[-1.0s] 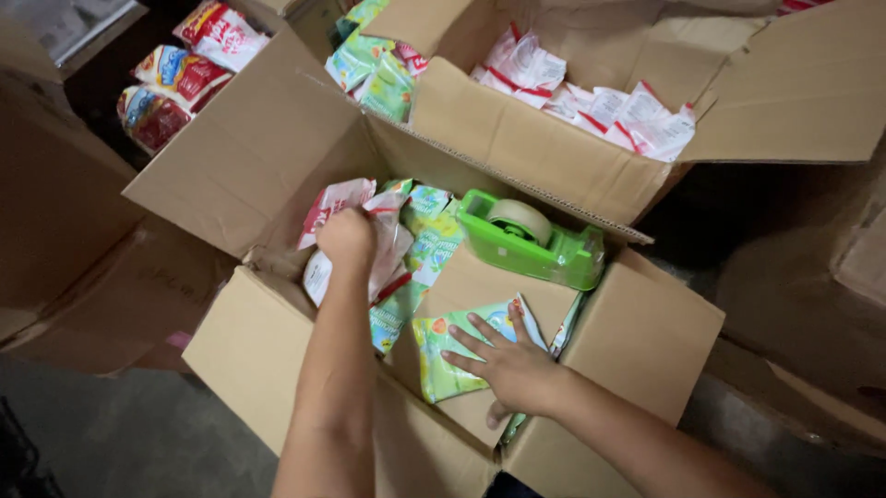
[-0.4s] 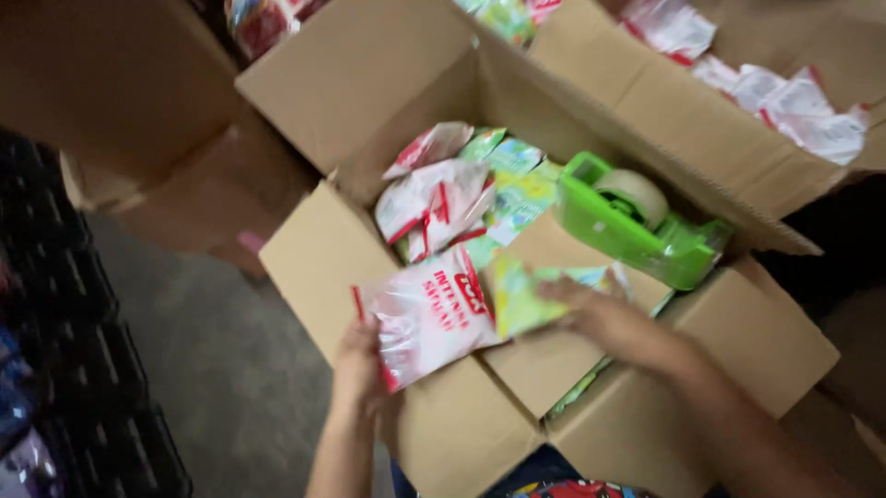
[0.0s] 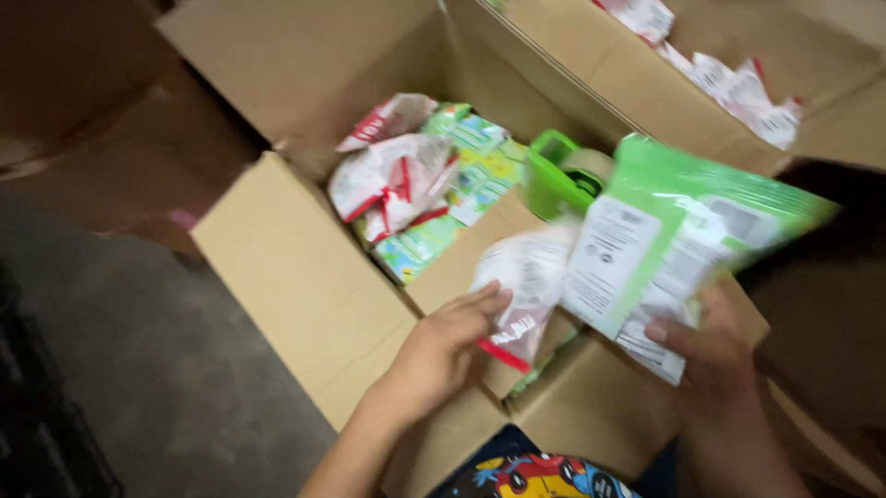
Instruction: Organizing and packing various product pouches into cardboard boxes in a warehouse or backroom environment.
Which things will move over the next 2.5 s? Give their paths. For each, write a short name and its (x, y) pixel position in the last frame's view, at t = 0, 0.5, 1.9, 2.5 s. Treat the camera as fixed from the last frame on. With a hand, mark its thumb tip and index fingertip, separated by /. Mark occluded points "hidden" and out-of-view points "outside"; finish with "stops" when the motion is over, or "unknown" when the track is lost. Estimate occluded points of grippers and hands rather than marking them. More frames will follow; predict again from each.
white and red pouch: (523, 290) (535, 338) hidden (591, 392)
green and yellow pouch: (678, 242) (521, 304) (548, 314) (578, 354)
left hand: (466, 327)/(480, 313) (418, 306)/(427, 274) (528, 378)/(551, 289) (565, 350)/(552, 285)
right hand: (651, 328)/(652, 253) (545, 320)/(494, 301) (612, 346)/(522, 302) (627, 390)/(547, 348)

